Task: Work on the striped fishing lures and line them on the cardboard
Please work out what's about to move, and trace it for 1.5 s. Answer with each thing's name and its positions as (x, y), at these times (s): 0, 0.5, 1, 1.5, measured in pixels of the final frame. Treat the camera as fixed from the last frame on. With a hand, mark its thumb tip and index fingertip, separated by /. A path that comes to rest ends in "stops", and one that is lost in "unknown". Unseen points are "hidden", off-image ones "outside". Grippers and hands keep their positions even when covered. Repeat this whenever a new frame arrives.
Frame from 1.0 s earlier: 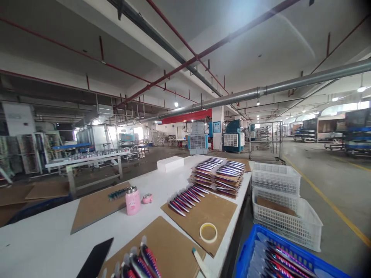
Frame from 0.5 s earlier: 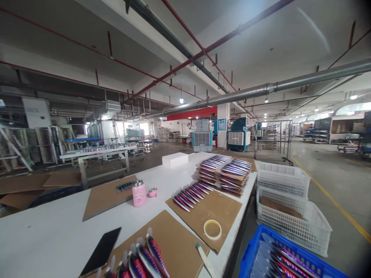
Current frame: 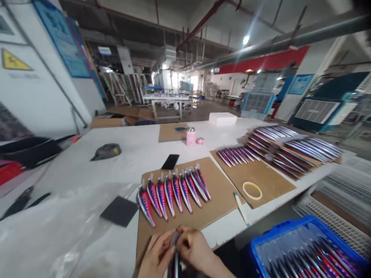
striped fishing lure: (176, 259) (177, 270) (177, 270) (178, 263)
right hand: (175, 246)/(173, 251) (184, 247)/(177, 254) stops

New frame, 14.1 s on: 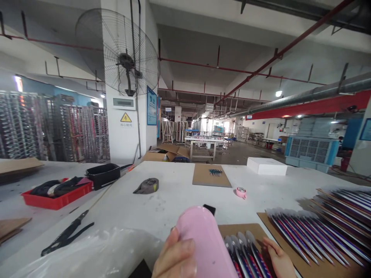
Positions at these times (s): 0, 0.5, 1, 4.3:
pink thermos bottle: hidden hidden (240, 238) (228, 197)
right hand: (268, 245)/(263, 240) (267, 244)/(262, 239) (267, 241)/(258, 236) outside

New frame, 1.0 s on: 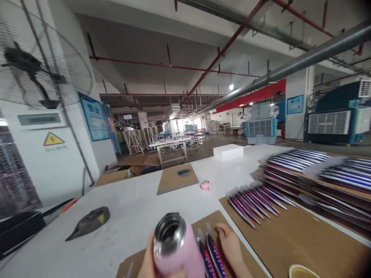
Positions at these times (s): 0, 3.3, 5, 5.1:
pink thermos bottle: (179, 249) (187, 198) stops
roll of masking tape: (304, 273) outside (334, 277) (334, 277)
right hand: (222, 229)/(216, 227) outside (250, 224)/(252, 221) (243, 219)/(244, 215)

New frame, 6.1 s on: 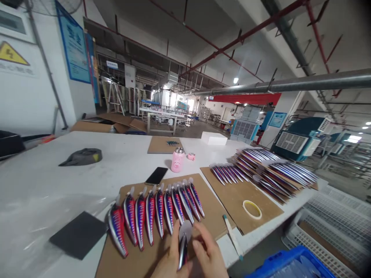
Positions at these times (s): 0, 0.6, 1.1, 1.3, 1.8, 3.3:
striped fishing lure: (183, 247) outside outside stops
left hand: (188, 255)/(176, 222) (159, 269)/(170, 234) (159, 272)/(173, 235) (160, 272)/(171, 235) (161, 273)/(169, 262) (163, 269)/(166, 272)
right hand: (192, 249)/(190, 232) (176, 266)/(162, 248) (174, 265)/(165, 270) (175, 265)/(167, 274) (176, 263)/(170, 272) (177, 266)/(169, 259)

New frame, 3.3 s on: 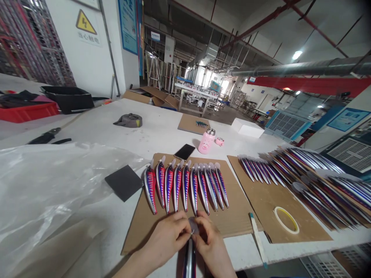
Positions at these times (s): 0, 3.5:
striped fishing lure: (190, 255) (224, 183)
left hand: (185, 234)/(188, 238) (187, 222)/(185, 229)

